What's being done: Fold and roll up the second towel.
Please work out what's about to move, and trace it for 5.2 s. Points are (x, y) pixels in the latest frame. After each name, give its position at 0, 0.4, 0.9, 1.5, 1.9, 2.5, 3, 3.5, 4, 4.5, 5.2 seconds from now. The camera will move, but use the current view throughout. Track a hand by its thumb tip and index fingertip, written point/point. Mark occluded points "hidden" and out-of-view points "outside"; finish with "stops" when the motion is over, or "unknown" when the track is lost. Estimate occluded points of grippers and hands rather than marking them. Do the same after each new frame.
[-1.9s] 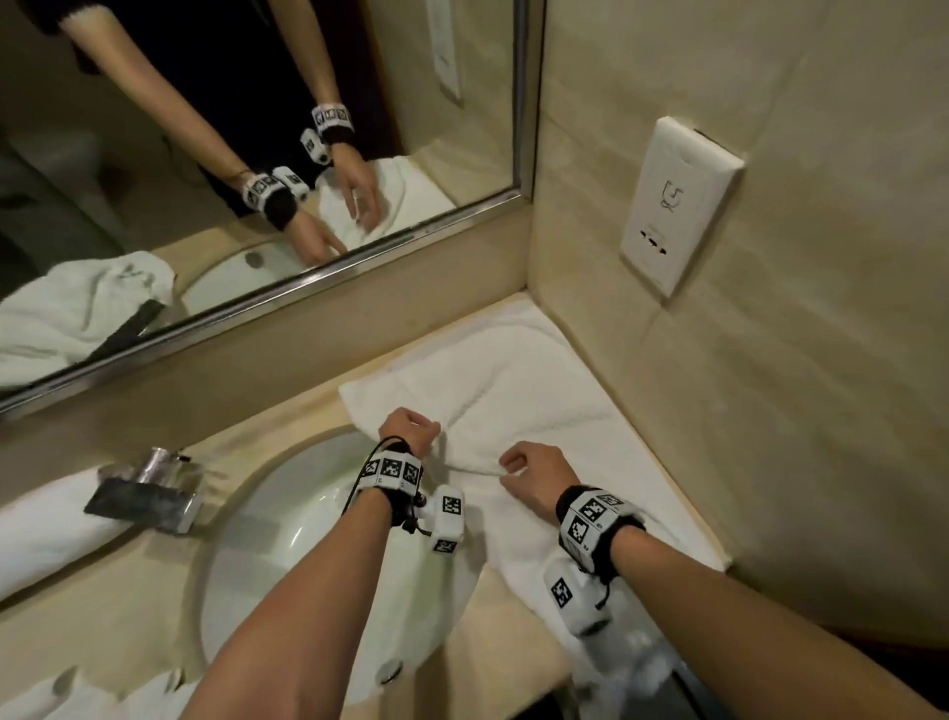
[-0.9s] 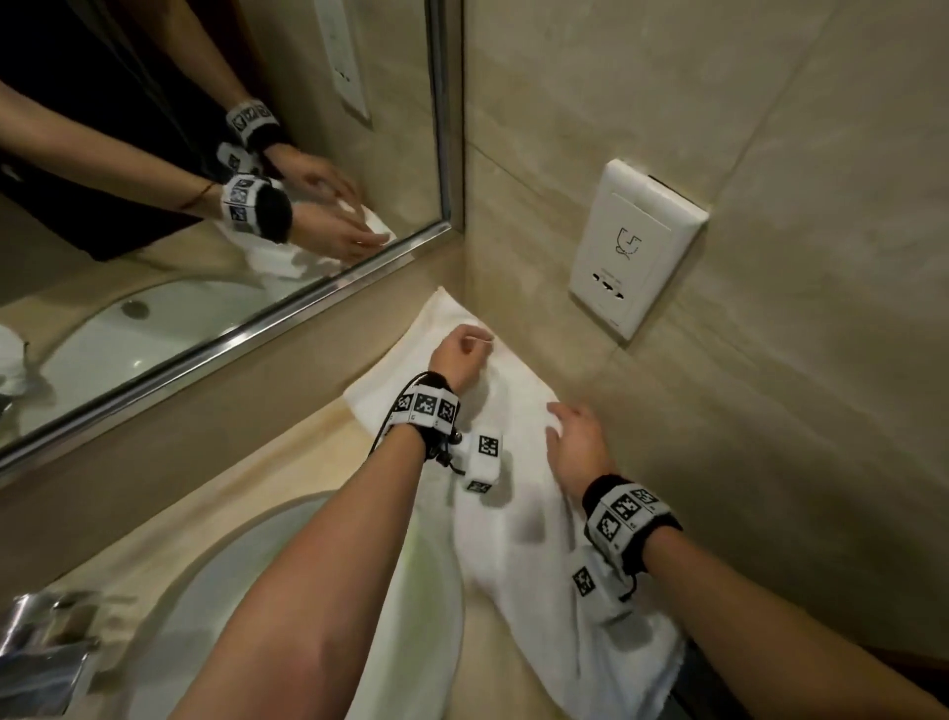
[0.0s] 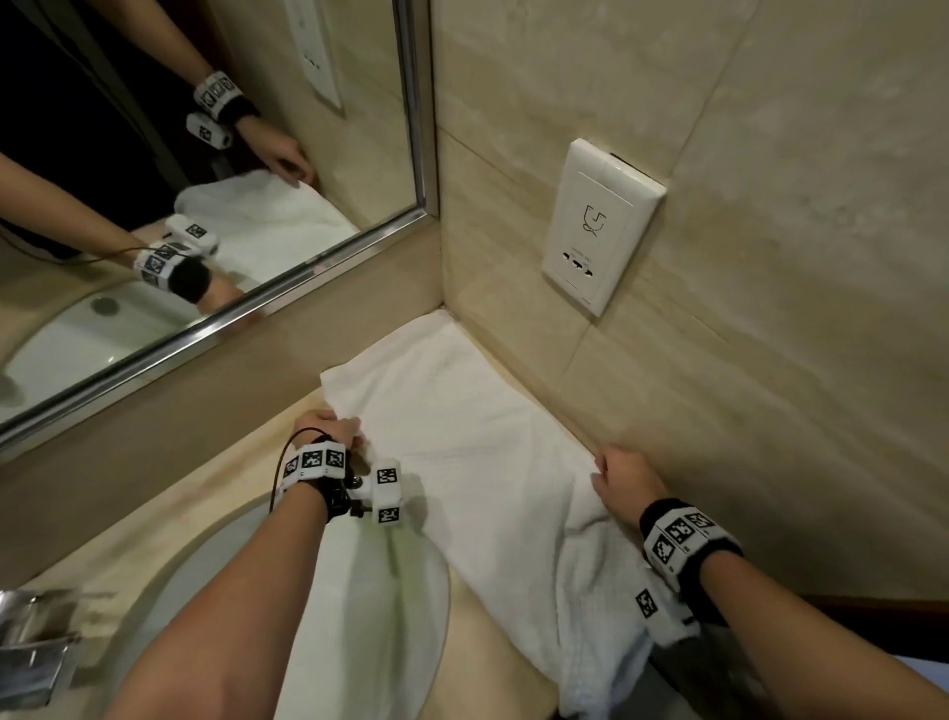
white textured towel: (497, 482) (491, 487) (505, 520) (531, 547) (525, 559) (547, 584) (599, 646) (635, 714) outside outside outside
left hand: (354, 422)/(340, 419) (353, 432)/(331, 434) (472, 576)/(443, 589) (517, 666)/(509, 685) (510, 693)/outside outside outside outside outside outside outside
right hand: (591, 474)/(600, 474) (599, 504)/(606, 498) (620, 566)/(617, 530) (644, 598)/(661, 593) (647, 650)/(651, 594) (656, 649)/(636, 606) (710, 712)/(676, 678) outside outside outside outside

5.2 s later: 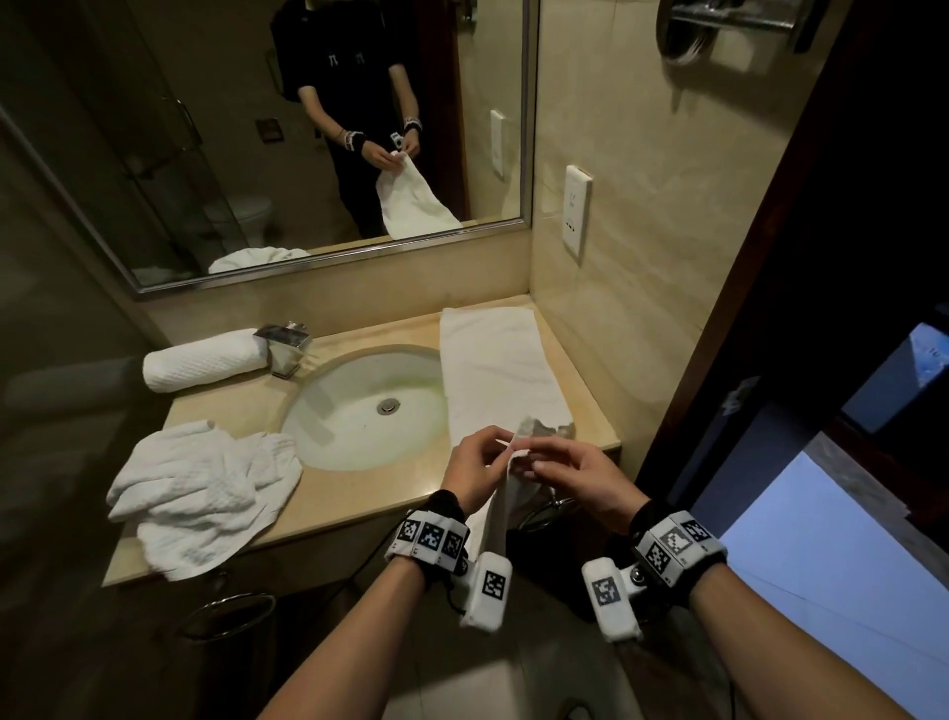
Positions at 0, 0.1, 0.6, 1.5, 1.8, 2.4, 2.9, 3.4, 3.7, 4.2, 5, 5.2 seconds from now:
white textured towel: (504, 404) (503, 405) (504, 404) (504, 420) (497, 401) (505, 417) (494, 429) (494, 427) (494, 424) (497, 421) (501, 409) (503, 405)
left hand: (517, 446)/(519, 447) (518, 446)/(516, 449) (514, 446)/(518, 435) (449, 519)/(451, 498) (423, 433)/(433, 429) (437, 433)/(437, 439) (425, 469)/(433, 470) (434, 512)/(428, 495) (436, 501)/(426, 496) (437, 465)/(445, 462) (443, 467)/(446, 453) (443, 452)/(440, 449)
right hand: (532, 466)/(517, 445) (525, 466)/(519, 447) (536, 443)/(538, 437) (578, 406)/(571, 388) (604, 386)/(595, 386) (624, 406)/(616, 405) (599, 443)/(584, 444) (580, 467)/(571, 454) (582, 458)/(576, 448) (594, 443)/(585, 444) (573, 453)/(575, 443) (578, 439)/(577, 433)

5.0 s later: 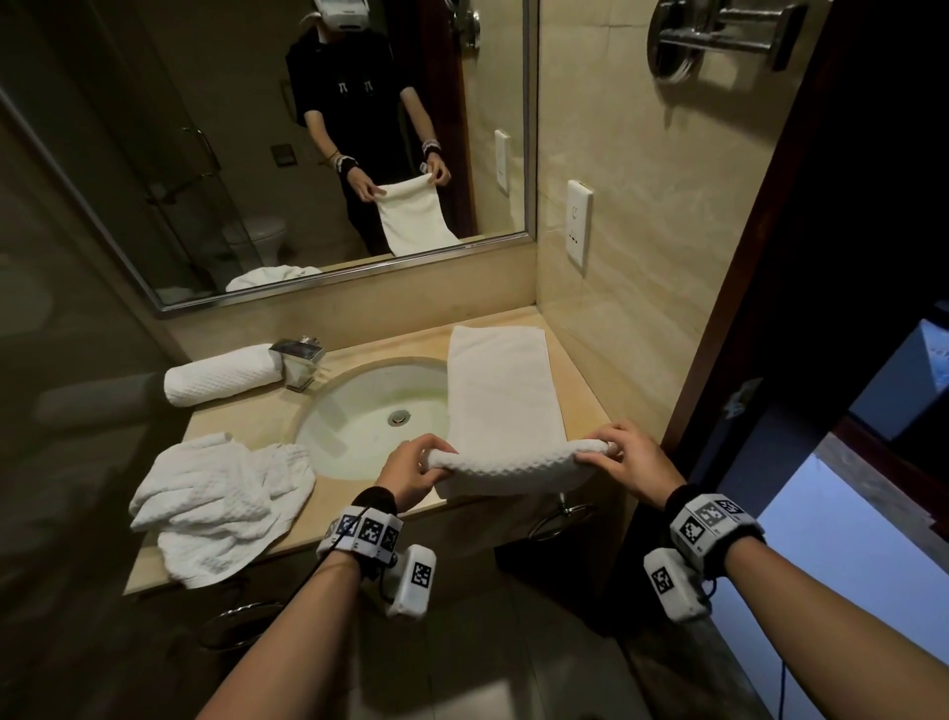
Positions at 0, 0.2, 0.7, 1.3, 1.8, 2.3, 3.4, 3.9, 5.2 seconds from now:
white textured towel: (507, 416) (509, 412) (512, 407) (514, 399) (515, 392) (508, 398) (503, 400) (500, 402) (509, 418)
left hand: (452, 473)/(455, 459) (452, 459)/(449, 456) (461, 443)/(461, 453) (460, 446)/(460, 446) (465, 421)/(468, 436) (472, 454)/(466, 452) (468, 436)/(447, 455) (468, 447)/(461, 440) (464, 435)/(450, 450)
right hand: (579, 458)/(580, 448) (583, 444)/(582, 438) (574, 469)/(570, 444) (571, 432)/(569, 431) (565, 452)/(564, 429) (561, 438)/(563, 454) (553, 425)/(565, 437) (551, 480)/(540, 441) (552, 450)/(567, 449)

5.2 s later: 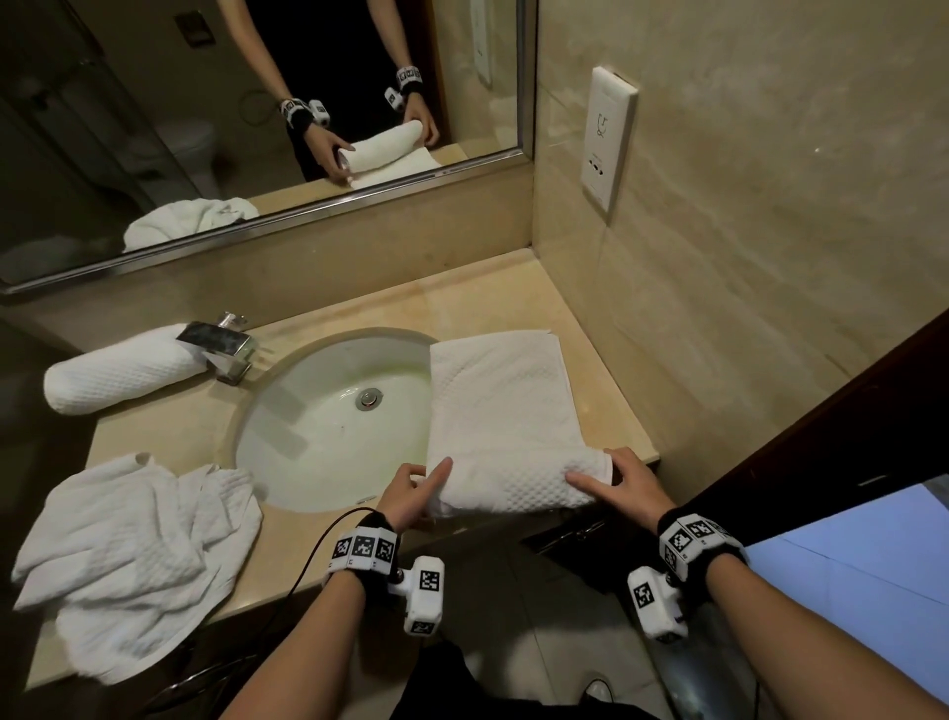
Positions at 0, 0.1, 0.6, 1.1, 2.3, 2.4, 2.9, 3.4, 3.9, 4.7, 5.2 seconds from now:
white textured towel: (507, 430) (507, 432) (510, 442) (510, 444) (523, 455) (521, 454) (528, 468) (527, 470) (528, 457) (507, 437) (353, 486)
left hand: (448, 460)/(431, 472) (447, 461)/(433, 480) (441, 464)/(447, 457) (461, 530)/(446, 460) (454, 449)/(459, 442) (476, 483)/(459, 446) (464, 448)/(444, 446) (474, 511)/(455, 442) (478, 428)/(436, 443) (442, 435)/(449, 447) (244, 479)/(292, 494)
right hand: (568, 480)/(583, 465) (567, 479)/(581, 464) (567, 450)/(586, 442) (579, 512)/(570, 455) (585, 515)/(592, 436) (584, 504)/(594, 442) (591, 451)/(602, 472) (580, 517)/(589, 442) (582, 427)/(617, 450) (562, 408)/(559, 424) (403, 422)/(403, 432)

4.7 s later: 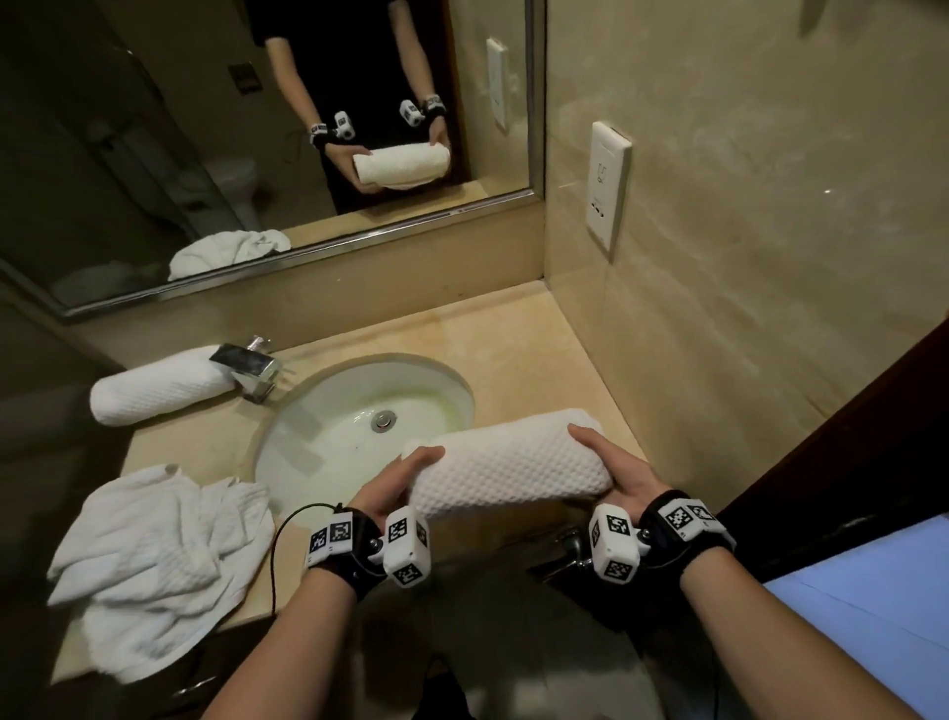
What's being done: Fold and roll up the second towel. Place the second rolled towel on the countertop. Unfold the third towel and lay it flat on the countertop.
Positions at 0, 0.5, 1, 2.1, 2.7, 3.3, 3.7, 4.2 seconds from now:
white textured towel: (507, 463) (351, 506) (142, 492) (139, 419) (137, 409) (120, 430) stops
white towel with embossed flower: (160, 564) (160, 564) (160, 564) (160, 564) (160, 564) (160, 564) (170, 562) (129, 552)
left hand: (444, 458)/(451, 470) (260, 490)/(302, 508) (63, 479)/(106, 518) (91, 420)/(104, 448) (99, 421)/(106, 442) (101, 462)/(86, 473) (100, 527)/(77, 516) (34, 508)/(17, 505)
right hand: (561, 437)/(560, 453) (408, 444)/(409, 453) (223, 432)/(239, 435) (191, 398)/(219, 416) (186, 394)/(208, 410) (218, 421)/(220, 436) (143, 516)/(191, 500) (90, 487)/(107, 482)

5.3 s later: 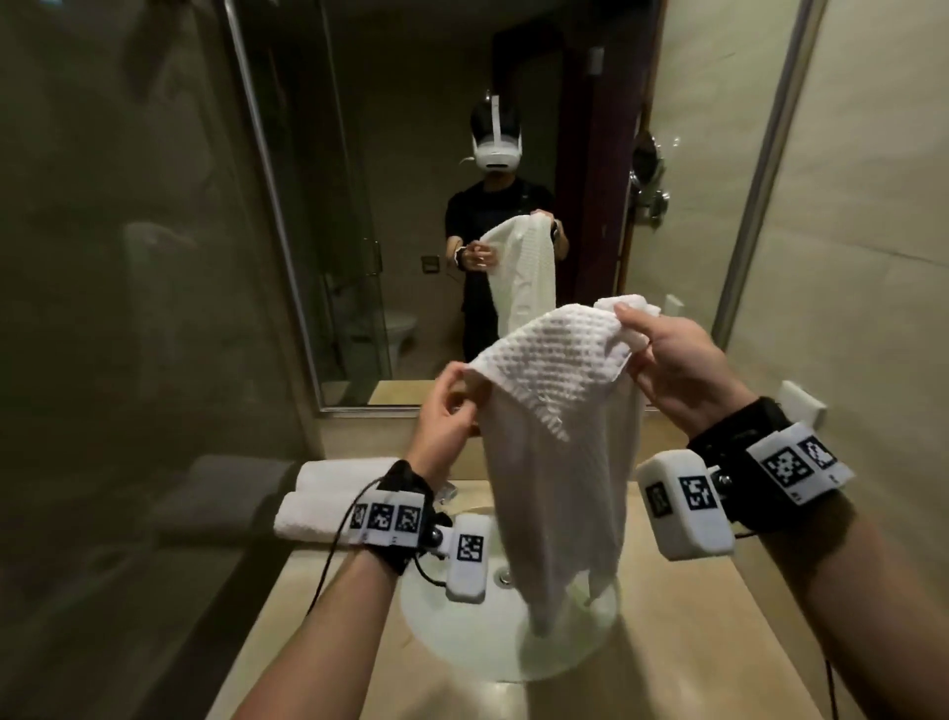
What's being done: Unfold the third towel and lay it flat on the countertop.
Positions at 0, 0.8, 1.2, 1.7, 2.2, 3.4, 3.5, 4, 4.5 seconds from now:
white towel with embossed flower: (560, 445) (673, 510) (662, 545) (642, 627) (663, 657) outside (636, 699) (629, 579) (606, 606)
left hand: (479, 403)/(489, 380) (579, 481)/(568, 476) (521, 480)/(539, 470) (504, 458)/(524, 448) (454, 410)/(472, 389) (490, 617)/(481, 591) (489, 591)/(488, 585) (531, 418)/(522, 414) (518, 466)/(521, 467)
right hand: (611, 307)/(593, 309) (829, 349)/(806, 357) (850, 416)/(826, 422) (923, 526)/(887, 496) outside outside (904, 525)/(884, 505) (763, 428)/(762, 428) (701, 473)/(699, 479)

